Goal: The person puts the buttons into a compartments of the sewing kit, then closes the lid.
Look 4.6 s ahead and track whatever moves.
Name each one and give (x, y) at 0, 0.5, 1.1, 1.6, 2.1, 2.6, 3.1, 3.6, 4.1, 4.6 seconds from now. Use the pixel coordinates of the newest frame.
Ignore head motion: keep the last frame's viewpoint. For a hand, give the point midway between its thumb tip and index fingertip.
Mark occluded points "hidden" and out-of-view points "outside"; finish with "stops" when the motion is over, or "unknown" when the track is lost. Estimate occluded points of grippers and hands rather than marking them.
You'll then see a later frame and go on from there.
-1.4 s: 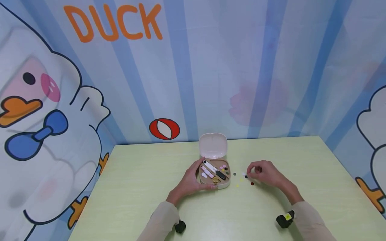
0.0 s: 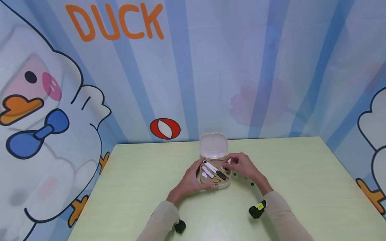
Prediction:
right hand: (220, 162) (218, 162) (219, 160) (231, 163) (239, 170) (247, 179) stops

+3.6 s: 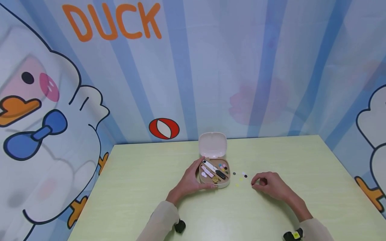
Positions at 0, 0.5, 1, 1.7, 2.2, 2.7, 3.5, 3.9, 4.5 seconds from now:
dark red button: (252, 184) (252, 184) (251, 184) (239, 172) (229, 165) (224, 162) stops
right hand: (247, 180) (247, 181) (246, 179) (236, 168) (226, 162) (222, 159) (226, 156) (235, 162) (241, 172)

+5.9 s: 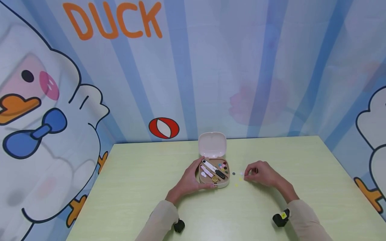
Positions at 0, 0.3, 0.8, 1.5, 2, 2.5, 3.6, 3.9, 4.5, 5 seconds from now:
black button: (245, 177) (241, 172) (230, 166) (219, 165) stops
right hand: (240, 173) (237, 169) (227, 163) (217, 162) (215, 161) (218, 158) (237, 167) (238, 169) (238, 171) (235, 166)

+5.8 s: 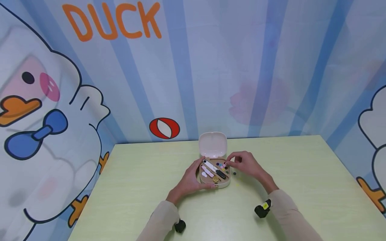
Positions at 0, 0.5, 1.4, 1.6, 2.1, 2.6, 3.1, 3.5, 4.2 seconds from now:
gray button: (235, 173) (235, 173) (235, 173) (235, 173) (235, 173) (234, 173) (235, 173) (235, 172) (232, 162)
right hand: (224, 160) (221, 159) (227, 158) (230, 159) (230, 169) (231, 170) (231, 170) (232, 168) (229, 159)

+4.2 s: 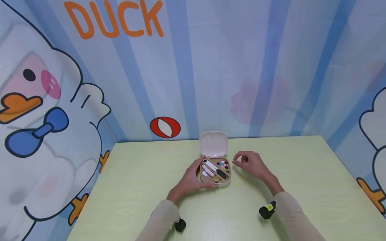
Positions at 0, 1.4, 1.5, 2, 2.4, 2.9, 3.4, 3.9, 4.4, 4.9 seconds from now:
gray button: (233, 162) (216, 160) stops
right hand: (230, 159) (214, 159) (214, 158) (214, 157) (220, 155) (234, 163) (238, 171) (238, 176) stops

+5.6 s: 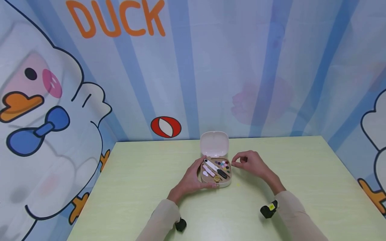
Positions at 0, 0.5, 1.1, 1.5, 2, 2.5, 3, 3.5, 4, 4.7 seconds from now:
yellow-green button: (232, 164) (224, 160) stops
pale yellow button: (238, 184) (238, 184) (238, 184) (238, 184) (238, 184) (238, 184) (238, 184) (238, 185) (238, 181) (231, 161)
right hand: (228, 161) (221, 157) (217, 157) (219, 154) (230, 163) (237, 176) (235, 180) (235, 181) (235, 177) (229, 159)

